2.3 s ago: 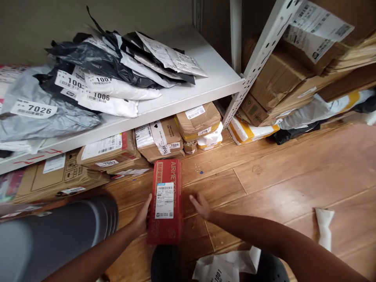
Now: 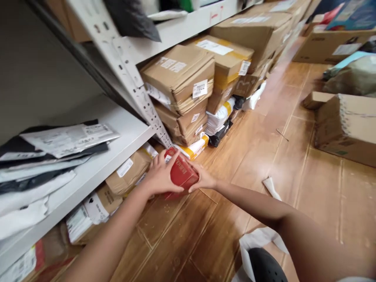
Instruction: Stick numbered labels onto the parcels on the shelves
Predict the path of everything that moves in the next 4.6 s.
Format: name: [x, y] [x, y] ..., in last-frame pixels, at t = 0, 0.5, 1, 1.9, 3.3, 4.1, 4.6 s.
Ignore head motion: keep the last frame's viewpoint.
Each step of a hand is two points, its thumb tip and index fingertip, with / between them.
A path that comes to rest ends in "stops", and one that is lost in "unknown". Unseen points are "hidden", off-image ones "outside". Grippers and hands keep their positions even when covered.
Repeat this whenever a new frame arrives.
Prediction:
red cardboard box: [181, 172] [187, 167] [184, 164] [183, 165] [179, 149] hidden hidden
white strip of numbered labels: [256, 237] [256, 237] [256, 237] [256, 237] [249, 256] hidden hidden
left hand: [182, 190]/[178, 152] [193, 175]/[190, 145] [190, 170]/[187, 143] [187, 169]/[174, 146] outside unknown
right hand: [190, 185]/[187, 162] [189, 155]/[193, 153] [201, 170]/[198, 174] [189, 171]/[185, 176] [241, 262]/[243, 264] unknown

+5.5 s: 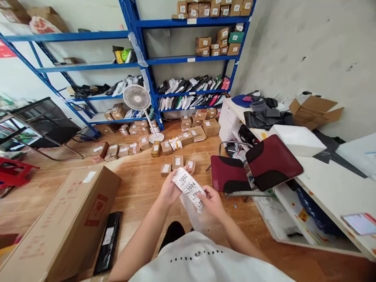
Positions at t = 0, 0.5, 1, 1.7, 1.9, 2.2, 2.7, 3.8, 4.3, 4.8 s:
white strip of numbered labels: [190, 190] [186, 101] [194, 77] [208, 65] [208, 65] [207, 67] [206, 69] [187, 69] [187, 74] [187, 74]
white label 1001: hidden [183, 114] [193, 95] [207, 79] [209, 76] [209, 76] [196, 73] hidden hidden hidden
left hand: [178, 171]/[188, 167] [182, 106]/[183, 106] unknown
right hand: [198, 194]/[198, 195] [190, 124]/[191, 126] [196, 94]/[197, 93] [208, 77]/[208, 77] [209, 76]/[211, 78] [209, 77]/[209, 79] [207, 77]/[206, 79] [190, 76]/[190, 77] [189, 78]/[190, 80] [189, 79]/[192, 79]

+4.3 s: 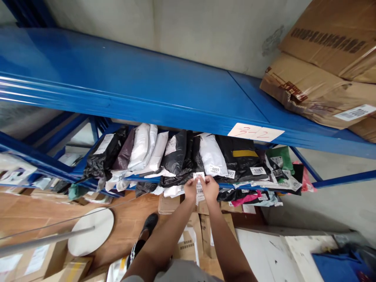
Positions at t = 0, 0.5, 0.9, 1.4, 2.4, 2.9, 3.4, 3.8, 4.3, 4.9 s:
white strip of numbered labels: [200, 190] [198, 190] [184, 201] [186, 189] [162, 201] [167, 192] [163, 200] [153, 202] [164, 180] [165, 174]
white label 1005: hidden hidden hidden hidden hidden hidden hidden [161, 193] [170, 165] [172, 163]
left hand: [197, 177]/[198, 179] [199, 183]/[197, 190] [181, 184]/[182, 184] [181, 173]/[182, 177] [165, 185]/[166, 185] [162, 172]/[164, 179] [161, 177]/[164, 183] [154, 186]/[156, 186] [161, 164]/[165, 167] [163, 160]/[166, 164]
right hand: [201, 176]/[203, 180] [202, 172]/[211, 174] [185, 176]/[181, 176] [185, 172]/[185, 172] [175, 171]/[173, 169] [166, 171]/[167, 168] [169, 169]/[167, 168] [171, 170]/[168, 166] [167, 163]/[168, 163] [169, 159]/[169, 159]

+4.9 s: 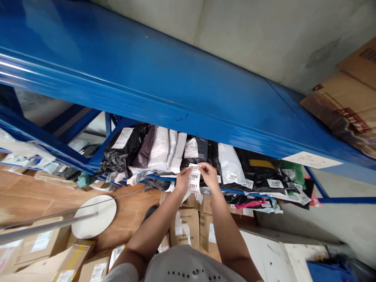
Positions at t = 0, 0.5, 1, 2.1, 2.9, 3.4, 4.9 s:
white strip of numbered labels: [193, 182] [186, 204] [164, 191] [172, 185] [135, 199] [157, 193] [152, 178]
white plastic mailer bag: [160, 149] [160, 149] [160, 149] [160, 149] [160, 149] [157, 151] [151, 144]
left hand: [193, 167]/[193, 170] [187, 186]/[183, 191] [164, 175]/[166, 177] [169, 165]/[170, 169] [135, 190]/[139, 190] [155, 176]/[157, 182] [150, 160]/[150, 168]
right hand: [199, 167]/[197, 166] [196, 169]/[195, 166] [166, 169]/[161, 161] [170, 164]/[171, 162] [164, 169]/[158, 172] [156, 175]/[156, 170] [153, 157]/[152, 158]

